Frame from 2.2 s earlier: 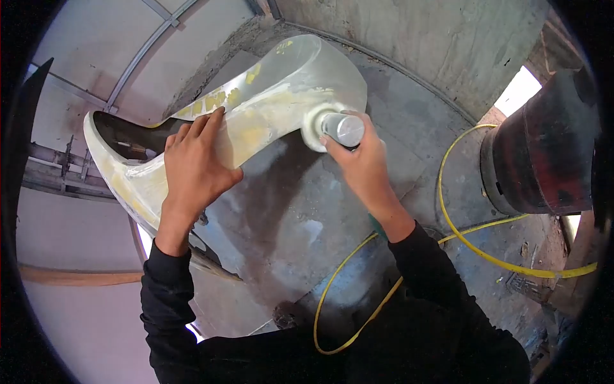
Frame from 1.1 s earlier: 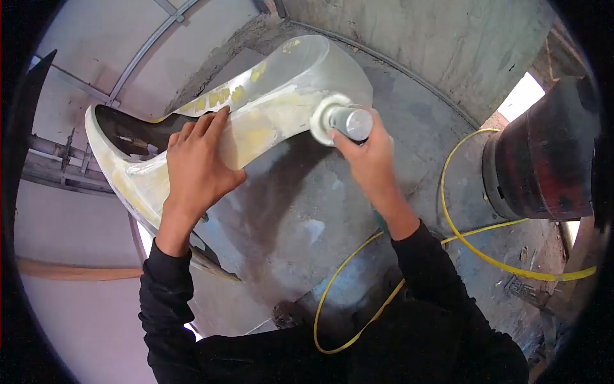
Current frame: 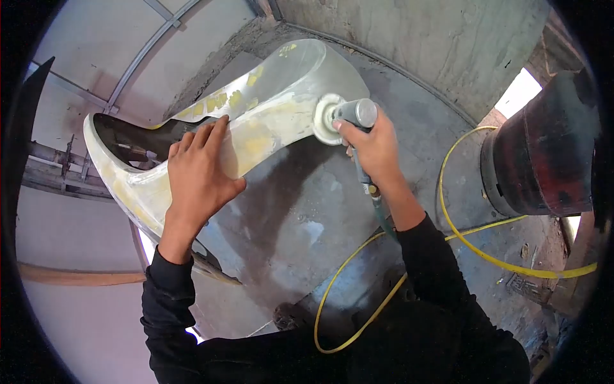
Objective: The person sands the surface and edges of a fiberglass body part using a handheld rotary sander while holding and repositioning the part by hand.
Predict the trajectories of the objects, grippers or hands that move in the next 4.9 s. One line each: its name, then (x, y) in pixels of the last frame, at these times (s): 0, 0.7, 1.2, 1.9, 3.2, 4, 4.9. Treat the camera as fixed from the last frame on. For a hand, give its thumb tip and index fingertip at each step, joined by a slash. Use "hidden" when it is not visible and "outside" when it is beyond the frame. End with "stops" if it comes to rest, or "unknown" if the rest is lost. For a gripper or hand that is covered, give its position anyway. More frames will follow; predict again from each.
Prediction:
handheld pneumatic rotary sander: (349, 115) (336, 113) (320, 118) (306, 128) (326, 122) (347, 114) (367, 107)
right hand: (332, 123)/(343, 114) (326, 122)/(338, 109) (306, 132)/(320, 112) (289, 143)/(307, 118) (307, 135)/(321, 114) (333, 121)/(343, 114) (353, 115)/(365, 107)

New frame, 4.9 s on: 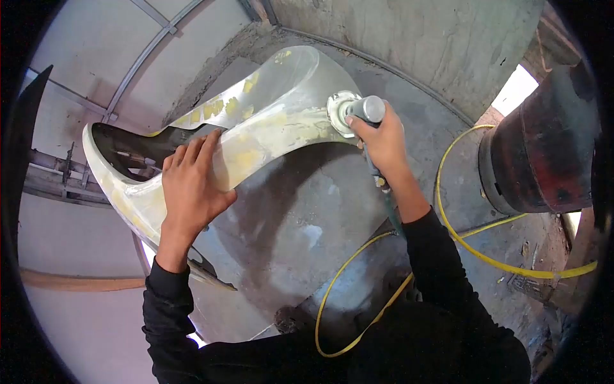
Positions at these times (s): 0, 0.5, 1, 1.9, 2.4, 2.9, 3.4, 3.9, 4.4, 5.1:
white fiberglass body panel with yellow patches: (239, 148) (240, 146) (241, 144) (240, 138) (239, 137) stops
handheld pneumatic rotary sander: (361, 110) (354, 111) (365, 133) (357, 138) (374, 131) (358, 132) (364, 132) (379, 129) (371, 131) (357, 128)
left hand: (223, 189)/(216, 130) (222, 187)/(215, 129) (223, 185)/(216, 126) (221, 180)/(214, 121) (220, 180)/(212, 120) (222, 176)/(214, 116) stops
right hand: (347, 120)/(360, 111) (339, 120)/(350, 113) (351, 137)/(360, 132) (343, 143)/(353, 137) (360, 135)/(372, 132) (347, 139)/(361, 129) (350, 137)/(364, 128) (366, 132)/(376, 128) (358, 135)/(370, 128) (342, 136)/(356, 126)

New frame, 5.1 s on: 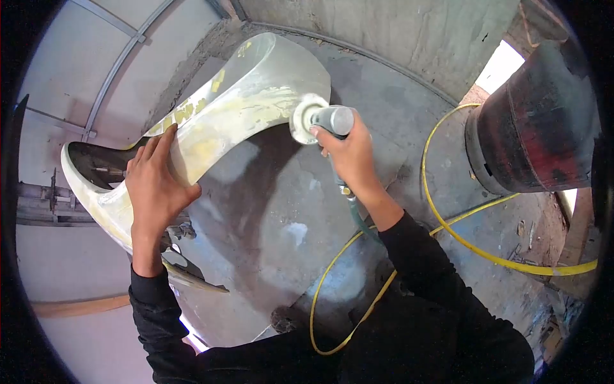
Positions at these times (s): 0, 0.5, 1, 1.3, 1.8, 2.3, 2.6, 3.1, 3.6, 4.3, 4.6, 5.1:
white fiberglass body panel with yellow patches: (201, 140) (201, 141) (200, 143) (200, 144) (203, 148) stops
handheld pneumatic rotary sander: (328, 119) (332, 117) (332, 116) (306, 113) (306, 108) (308, 112) (290, 101) (279, 102) (299, 99) (311, 96) (258, 127) (285, 112)
left hand: (186, 185)/(172, 124) (185, 186)/(170, 127) (185, 187)/(171, 127) (186, 188)/(172, 128) (190, 191)/(177, 132) (192, 196)/(178, 136) (195, 196)/(180, 136) (194, 196)/(179, 135) stops
right hand: (312, 130)/(327, 117) (318, 127)/(333, 116) (317, 124)/(332, 115) (291, 124)/(302, 115) (289, 119)/(300, 107) (292, 121)/(302, 110) (274, 115)/(287, 104) (266, 118)/(279, 106) (284, 110)/(296, 99) (294, 107)/(304, 101) (248, 140)/(261, 116) (271, 124)/(285, 110)

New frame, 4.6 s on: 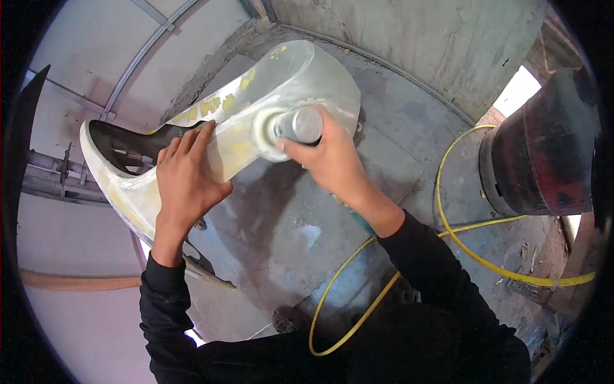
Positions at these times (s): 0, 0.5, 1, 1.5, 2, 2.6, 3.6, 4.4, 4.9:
white fiberglass body panel with yellow patches: (233, 140) (233, 143) (226, 148) (231, 148) (232, 149) (233, 145) (253, 177) (264, 173) (260, 175)
handheld pneumatic rotary sander: (293, 127) (318, 115) (270, 127) (300, 106) (318, 101) (295, 107) (359, 154) (383, 135) (381, 129)
left hand: (218, 182)/(211, 122) (216, 185)/(211, 125) (224, 186)/(214, 125) (225, 189)/(213, 128) (225, 187)/(212, 127) (227, 184)/(214, 125) (287, 194)/(308, 133) (324, 156)/(330, 122) (325, 167)/(328, 123)
right hand: (283, 138)/(296, 117) (305, 126)/(318, 114) (260, 144)/(274, 117) (281, 119)/(295, 105) (300, 111)/(311, 101) (280, 121)/(294, 105) (349, 160)/(357, 150) (373, 138)/(379, 134) (371, 132)/(378, 129)

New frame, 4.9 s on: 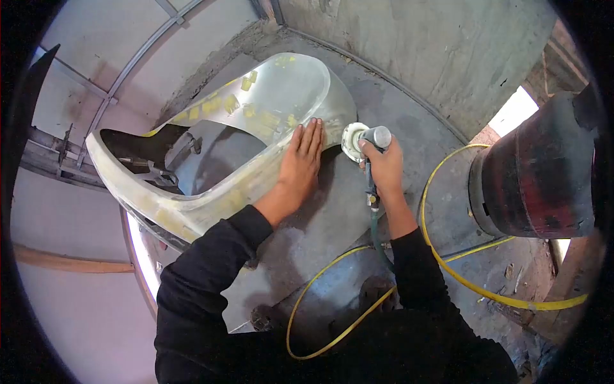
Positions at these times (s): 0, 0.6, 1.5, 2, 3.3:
white fiberglass body panel with yellow patches: (250, 175) (249, 183) (148, 156) (142, 144) (152, 149)
handheld pneumatic rotary sander: (371, 140) (361, 137) (201, 99) (189, 97) (200, 91)
left hand: (313, 172)/(320, 130) (315, 165)/(329, 140) (154, 199)/(132, 127) (156, 181)/(126, 125) (164, 189)/(135, 126)
right hand: (360, 143)/(368, 140) (351, 141)/(359, 137) (186, 122)/(207, 100) (172, 119)/(194, 96) (178, 113)/(206, 112)

